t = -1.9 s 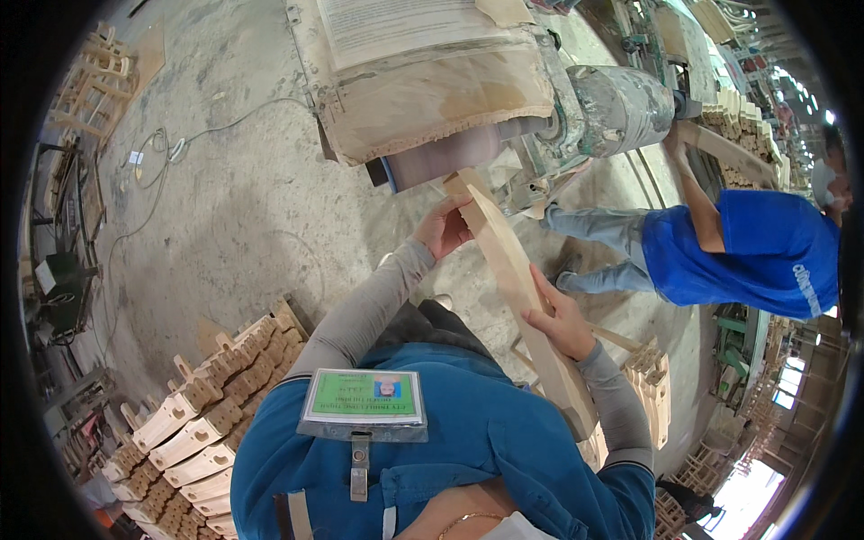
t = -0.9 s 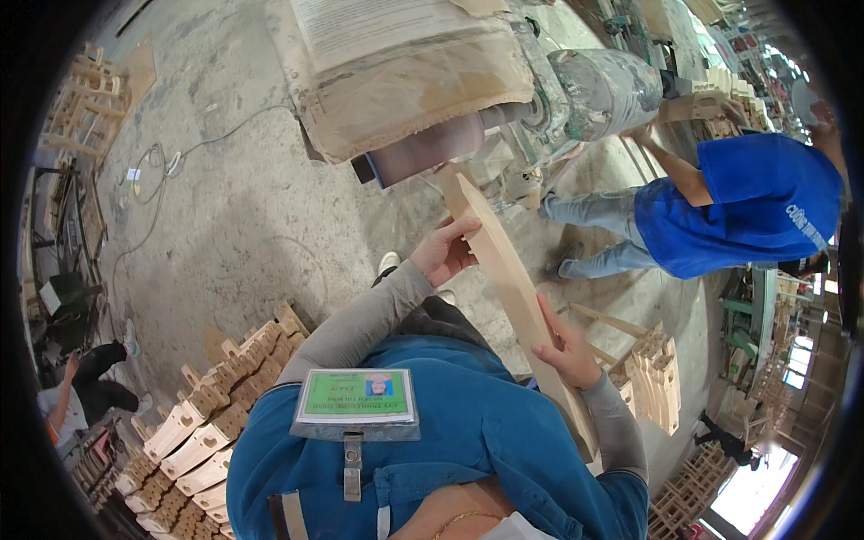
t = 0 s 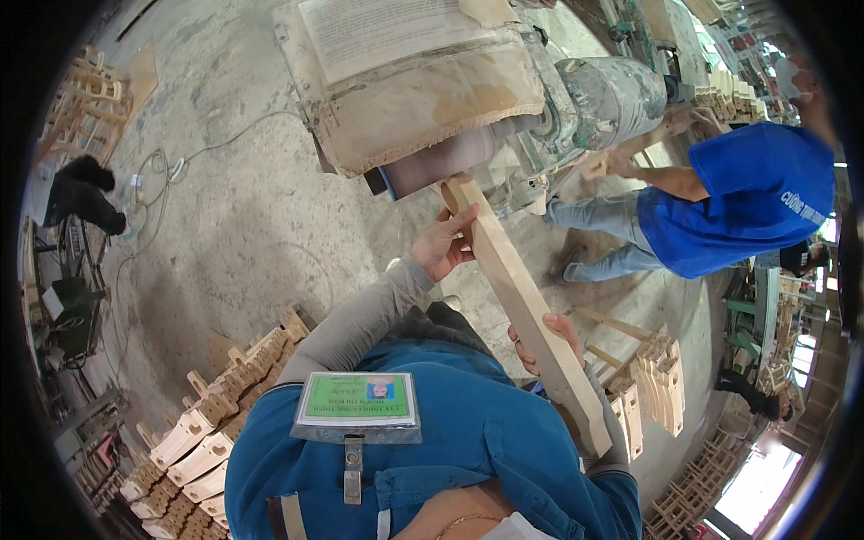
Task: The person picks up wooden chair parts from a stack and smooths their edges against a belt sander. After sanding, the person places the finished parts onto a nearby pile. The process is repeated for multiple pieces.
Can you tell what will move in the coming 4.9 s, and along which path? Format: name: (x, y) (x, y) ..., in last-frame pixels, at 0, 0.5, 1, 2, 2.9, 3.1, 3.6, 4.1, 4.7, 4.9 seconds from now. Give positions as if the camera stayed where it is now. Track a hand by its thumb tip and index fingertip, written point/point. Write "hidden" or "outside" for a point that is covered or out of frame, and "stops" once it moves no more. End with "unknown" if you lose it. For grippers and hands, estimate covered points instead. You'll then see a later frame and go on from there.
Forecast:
curved wooden chair part with slots: (527, 304) (535, 318) (524, 261) (449, 194) (602, 275) (620, 307) (551, 407) (592, 485) (638, 430) (639, 408)
left hand: (471, 204)/(473, 207) (482, 223)/(486, 226) (411, 229)/(430, 235) (396, 208)/(404, 207) (466, 197)/(478, 198) (476, 212)/(492, 208) (465, 327)/(472, 311) (468, 381)/(475, 368) (567, 380)/(564, 370) (560, 381)/(557, 369)
right hand: (551, 312)/(513, 316) (566, 328)/(526, 329) (624, 311)/(633, 272) (509, 192)/(527, 179) (707, 330)/(724, 305) (712, 363)/(729, 337) (663, 394)/(700, 373) (501, 415)/(515, 386) (628, 430)/(640, 417) (636, 421)/(645, 406)

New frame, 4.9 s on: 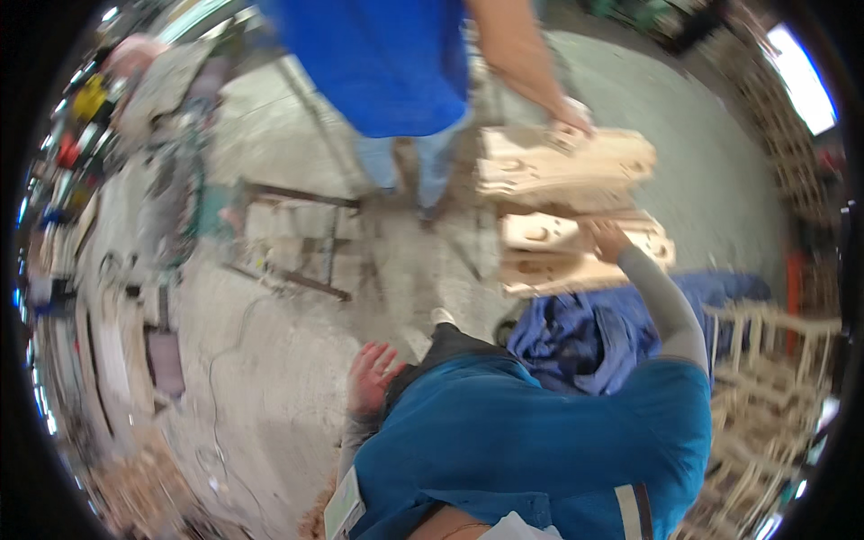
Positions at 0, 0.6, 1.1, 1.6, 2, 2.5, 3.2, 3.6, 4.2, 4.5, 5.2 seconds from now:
curved wooden chair part with slots: (583, 235) hidden hidden hidden hidden hidden (568, 278) (568, 278) (568, 278) (568, 278) hidden
curved wooden chair part with slots: outside outside outside outside outside (281, 525) (287, 458) (257, 463) (270, 452) (285, 408) (270, 377)
left hand: (374, 353)/(379, 340) (372, 385)/(375, 374) (358, 495)/(359, 483) (389, 538)/(386, 532) (382, 533)/(382, 527) (317, 518)/(316, 512) (271, 484)/(278, 470) (230, 456)/(233, 444) (226, 422)/(230, 402) (233, 386)/(242, 369) (242, 387)/(232, 361)
right hand: (604, 246)/(593, 222) (488, 234)/(475, 215) (339, 498)/(323, 497) outside/(276, 536) (296, 538)/(296, 531) (262, 483)/(265, 482) (281, 449)/(276, 435) (294, 473)/(287, 441) (326, 475)/(316, 429) (314, 428)/(308, 390) (323, 379)/(301, 349)

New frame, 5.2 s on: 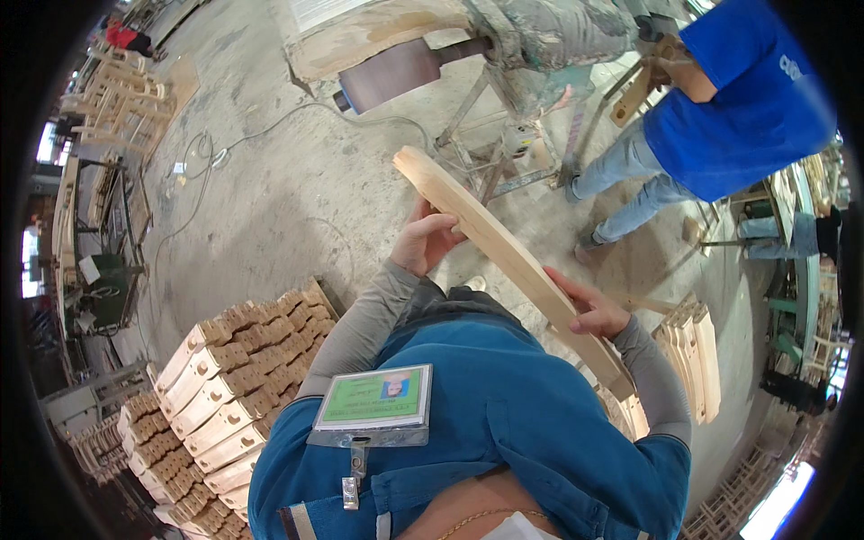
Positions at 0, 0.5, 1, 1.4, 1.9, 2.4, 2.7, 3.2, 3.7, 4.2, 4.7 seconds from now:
curved wooden chair part with slots: (513, 261) (496, 217) (474, 157) (465, 148) (464, 152) (482, 170) (504, 194) (536, 245) (481, 187) (460, 142) (474, 163)
left hand: (451, 219)/(454, 180) (414, 152)/(439, 152) (406, 124)/(428, 119) (413, 124)/(428, 122) (411, 123)/(428, 120) (409, 125)/(432, 124) (411, 131)/(447, 134) (448, 167)/(480, 169) (412, 132)/(440, 128) (410, 102)/(431, 96) (404, 113)/(425, 103)
right hand: (574, 330)/(545, 268) (512, 198)/(489, 231) (447, 109)/(444, 150) (424, 96)/(424, 126) (427, 100)/(429, 132) (454, 116)/(444, 155) (524, 178)/(498, 207) (581, 268)/(556, 239) (477, 146)/(451, 174) (443, 100)/(424, 121) (464, 118)/(438, 143)

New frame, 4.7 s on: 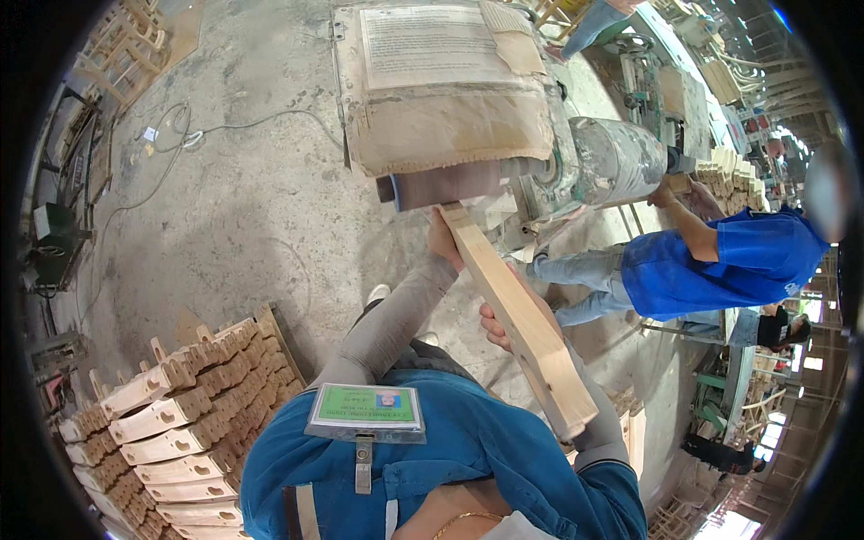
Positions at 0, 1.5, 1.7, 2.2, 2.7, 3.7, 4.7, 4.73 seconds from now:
curved wooden chair part with slots: (502, 297) (513, 346) (508, 341) (503, 343) (503, 341) (515, 360) (508, 339) (509, 339)
left hand: (432, 203)/(458, 201) (463, 235)/(475, 242) (456, 226)/(470, 233) (456, 232)/(471, 240) (457, 234)/(469, 239) (474, 267)/(486, 269) (466, 238)/(479, 242) (466, 239)/(479, 243)
right hand: (516, 266)/(483, 283) (538, 371)/(520, 333) (525, 357)/(513, 317) (521, 372)/(510, 327) (521, 369)/(510, 325) (544, 413)/(530, 364) (530, 367)/(518, 326) (530, 367)/(517, 327)

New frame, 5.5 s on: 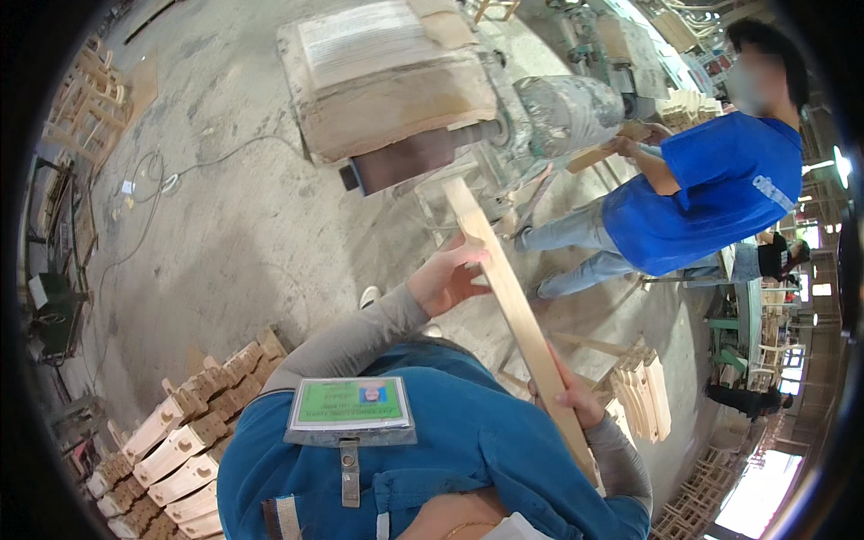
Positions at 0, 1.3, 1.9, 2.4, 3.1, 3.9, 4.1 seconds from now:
curved wooden chair part with slots: (522, 324) (495, 288) (489, 286) (494, 303) (491, 303) (624, 397) (651, 270)
left hand: (478, 243)/(491, 240) (431, 202)/(443, 200) (425, 196)/(436, 193) (434, 214)/(443, 219) (432, 201)/(432, 203) (533, 389)/(576, 343) (596, 383)/(598, 321)
right hand: (558, 398)/(543, 341) (511, 331)/(520, 276) (504, 327)/(513, 271) (528, 331)/(496, 329) (520, 316)/(482, 328) (612, 377)/(593, 345) (607, 365)/(601, 325)

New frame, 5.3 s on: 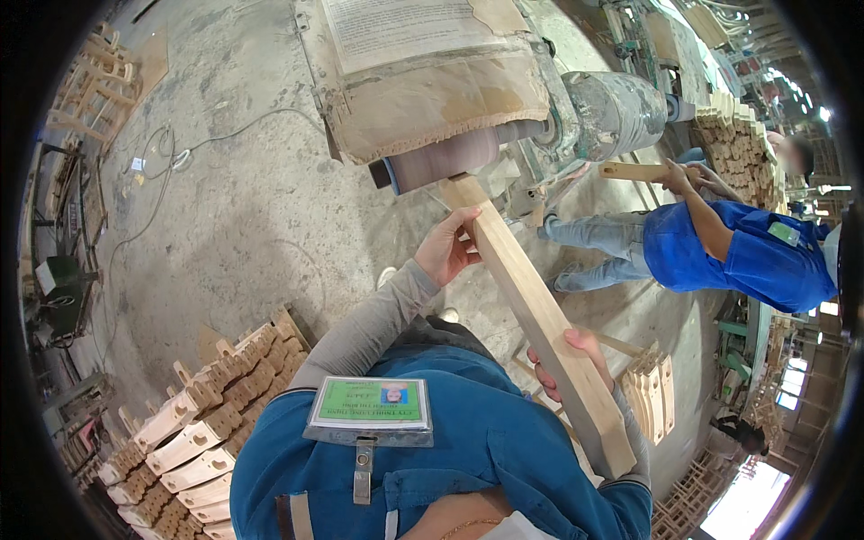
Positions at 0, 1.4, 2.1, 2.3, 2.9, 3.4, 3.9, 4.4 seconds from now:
curved wooden chair part with slots: (536, 313) (538, 323) (581, 369) (575, 369) (534, 317) (532, 323) (539, 337) (525, 299)
left hand: (473, 209)/(483, 213) (478, 212)/(489, 219) (535, 241)/(552, 252) (517, 242)/(537, 247) (475, 209)/(482, 217) (478, 212)/(486, 220) (491, 245)/(510, 247) (464, 201)/(481, 205)
right hand: (571, 329)/(531, 331) (570, 339)/(527, 340) (603, 447)/(598, 391) (602, 440)/(595, 386) (563, 339)/(529, 331) (563, 346)/(527, 343) (560, 396)/(564, 338) (539, 331)/(537, 283)

